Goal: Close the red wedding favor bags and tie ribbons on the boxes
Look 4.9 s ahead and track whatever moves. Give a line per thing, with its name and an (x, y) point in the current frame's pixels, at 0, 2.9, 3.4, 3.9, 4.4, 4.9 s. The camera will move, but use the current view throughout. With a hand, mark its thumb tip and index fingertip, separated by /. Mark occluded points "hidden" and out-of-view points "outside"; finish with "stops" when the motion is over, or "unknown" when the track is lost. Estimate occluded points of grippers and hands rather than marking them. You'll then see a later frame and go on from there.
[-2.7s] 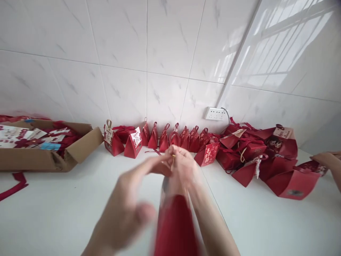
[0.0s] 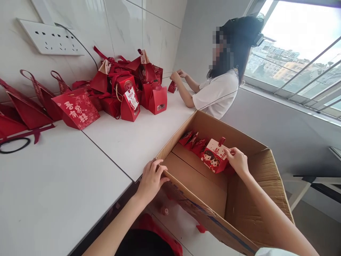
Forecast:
red window favor bag with bride and groom card: outside outside outside outside outside (49, 202)

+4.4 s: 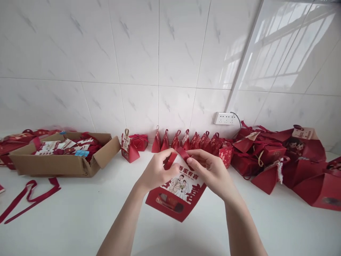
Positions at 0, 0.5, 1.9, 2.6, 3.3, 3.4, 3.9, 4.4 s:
red window favor bag with bride and groom card: (177, 191) (197, 207) (195, 213) (192, 202) (191, 205) (193, 210) stops
left hand: (178, 165)/(175, 167) (192, 171)/(194, 175) (186, 158)/(182, 171) (189, 163)/(185, 176) (186, 169)/(186, 165) (186, 170)/(188, 167) stops
right hand: (186, 158)/(182, 153) (189, 158)/(193, 160) (191, 166)/(192, 166) (195, 170)/(195, 173) stops

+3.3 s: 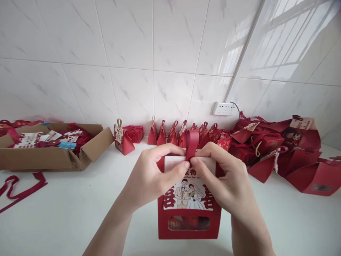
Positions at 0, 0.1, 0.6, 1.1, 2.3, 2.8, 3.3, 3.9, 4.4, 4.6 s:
red window favor bag with bride and groom card: (189, 197) (191, 202) (192, 204) (193, 201) (193, 203) (198, 206) (203, 212) (169, 188) (181, 196) (178, 200)
left hand: (186, 161)/(186, 157) (186, 163)/(187, 159) (184, 162)/(186, 163) (186, 161)/(187, 162) (192, 156)/(187, 165) (191, 153)/(185, 161) (188, 149)/(184, 159) (175, 155)/(165, 167) (181, 154)/(171, 169) (180, 148)/(170, 156)
right hand: (195, 158)/(198, 169) (195, 160)/(197, 170) (195, 161)/(198, 170) (194, 160)/(197, 168) (196, 162)/(201, 171) (195, 163)/(197, 171) (198, 173)/(203, 180) (177, 177)/(178, 163) (182, 188)/(177, 175) (193, 169)/(181, 174)

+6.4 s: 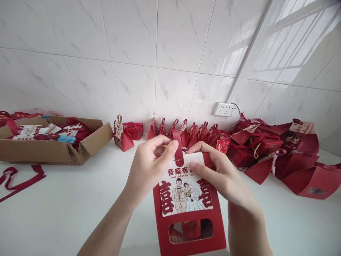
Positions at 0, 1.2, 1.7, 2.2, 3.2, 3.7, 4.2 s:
red window favor bag with bride and groom card: (188, 203) (185, 201) (186, 188) (191, 172) (189, 190) (206, 173) (272, 239)
left hand: (177, 142)/(173, 156) (167, 137)/(162, 155) (171, 148)/(169, 166) (180, 156)/(182, 162) (184, 154)/(180, 159) (193, 151)/(192, 139) (274, 248)/(254, 198)
right hand: (188, 160)/(188, 160) (205, 155)/(187, 169) (199, 173)/(193, 178) (211, 166)/(194, 160) (202, 167)/(202, 178) (224, 150)/(218, 159) unknown

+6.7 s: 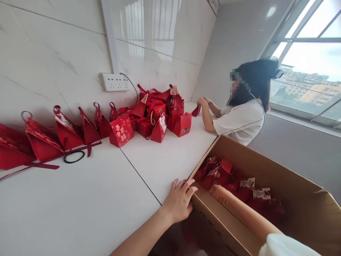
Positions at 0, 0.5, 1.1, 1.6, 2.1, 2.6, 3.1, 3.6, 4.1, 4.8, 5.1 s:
red gift box with ribbon bow: hidden hidden hidden hidden hidden hidden hidden hidden outside (31, 221) (29, 216)
left hand: (191, 204)/(197, 191) (215, 214)/(217, 190) (195, 213)/(182, 195) (182, 236)/(174, 206) unknown

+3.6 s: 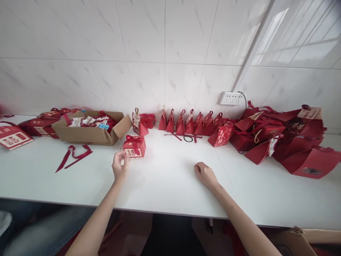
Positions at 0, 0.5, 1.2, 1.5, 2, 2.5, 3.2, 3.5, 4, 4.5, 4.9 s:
red gift box with ribbon bow: (134, 147) (162, 149) (179, 152) (180, 149) (180, 149) (181, 148) (180, 150) (180, 149) (180, 152) stops
left hand: (128, 153)/(126, 151) (156, 137)/(157, 138) (171, 144)/(169, 151) (173, 146)/(172, 150) (177, 149)/(178, 153) (179, 155)/(180, 159) (178, 137)/(176, 140) (176, 141)/(173, 146) (172, 140)/(169, 148) (171, 140)/(169, 149) (172, 140)/(172, 145)
right hand: (197, 167)/(194, 169) (186, 156)/(186, 157) (182, 154)/(188, 166) (183, 152)/(185, 157) (184, 149)/(186, 159) (182, 150)/(186, 159) (184, 137)/(189, 147) (187, 140)/(189, 147) (188, 141)/(191, 148) (189, 142)/(189, 147) (185, 162)/(188, 140)

